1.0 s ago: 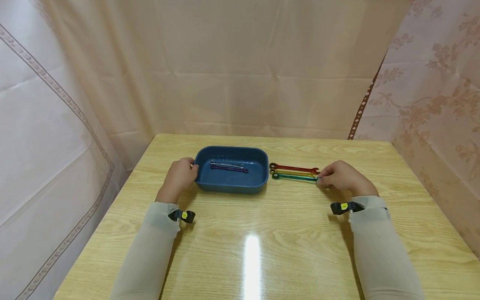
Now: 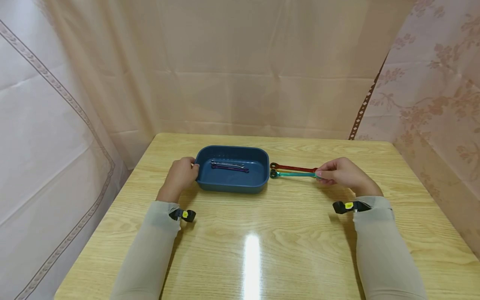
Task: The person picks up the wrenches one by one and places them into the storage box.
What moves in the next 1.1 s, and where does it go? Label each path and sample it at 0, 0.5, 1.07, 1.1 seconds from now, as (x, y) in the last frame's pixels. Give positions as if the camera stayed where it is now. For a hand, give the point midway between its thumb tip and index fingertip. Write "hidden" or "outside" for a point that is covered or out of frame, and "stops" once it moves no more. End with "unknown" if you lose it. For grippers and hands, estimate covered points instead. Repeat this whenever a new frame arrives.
right hand: (317, 173) (319, 171) (322, 163) (322, 163)

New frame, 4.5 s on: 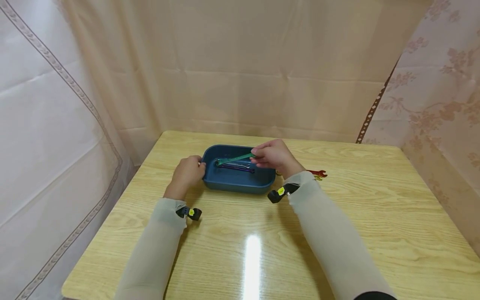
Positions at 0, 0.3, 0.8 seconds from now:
right hand: (253, 151) (251, 155) (251, 163)

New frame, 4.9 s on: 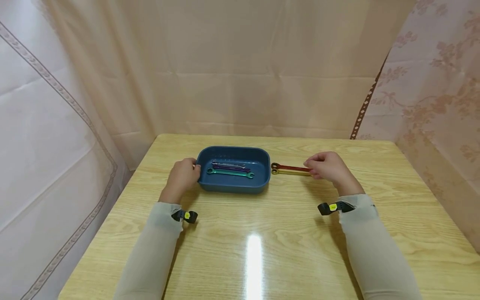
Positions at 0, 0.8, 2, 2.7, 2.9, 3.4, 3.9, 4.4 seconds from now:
right hand: (306, 162) (321, 171) (320, 178) stops

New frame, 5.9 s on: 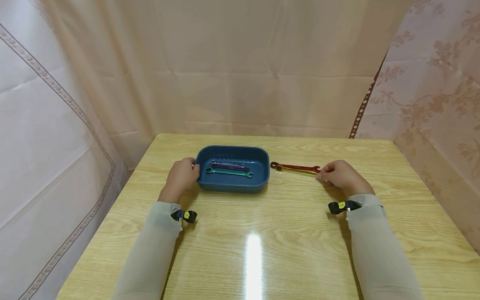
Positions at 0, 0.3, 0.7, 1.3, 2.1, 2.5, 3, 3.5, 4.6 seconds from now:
gold wrench: (299, 171) (298, 171) (297, 169) (298, 168) (300, 166) (302, 165) (300, 161) (296, 157) (279, 152)
right hand: (319, 177) (318, 174) (318, 171) (319, 165) (322, 162) (323, 161) (323, 157) (319, 156) (301, 150)

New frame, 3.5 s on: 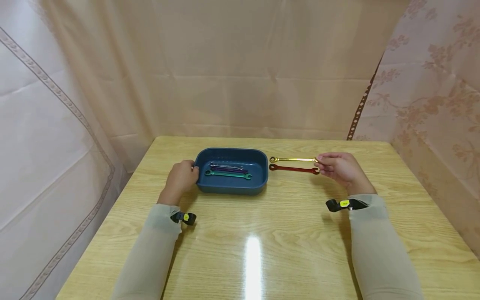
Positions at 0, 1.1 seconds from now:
gold wrench: (294, 159) (277, 153)
right hand: (317, 158) (299, 152)

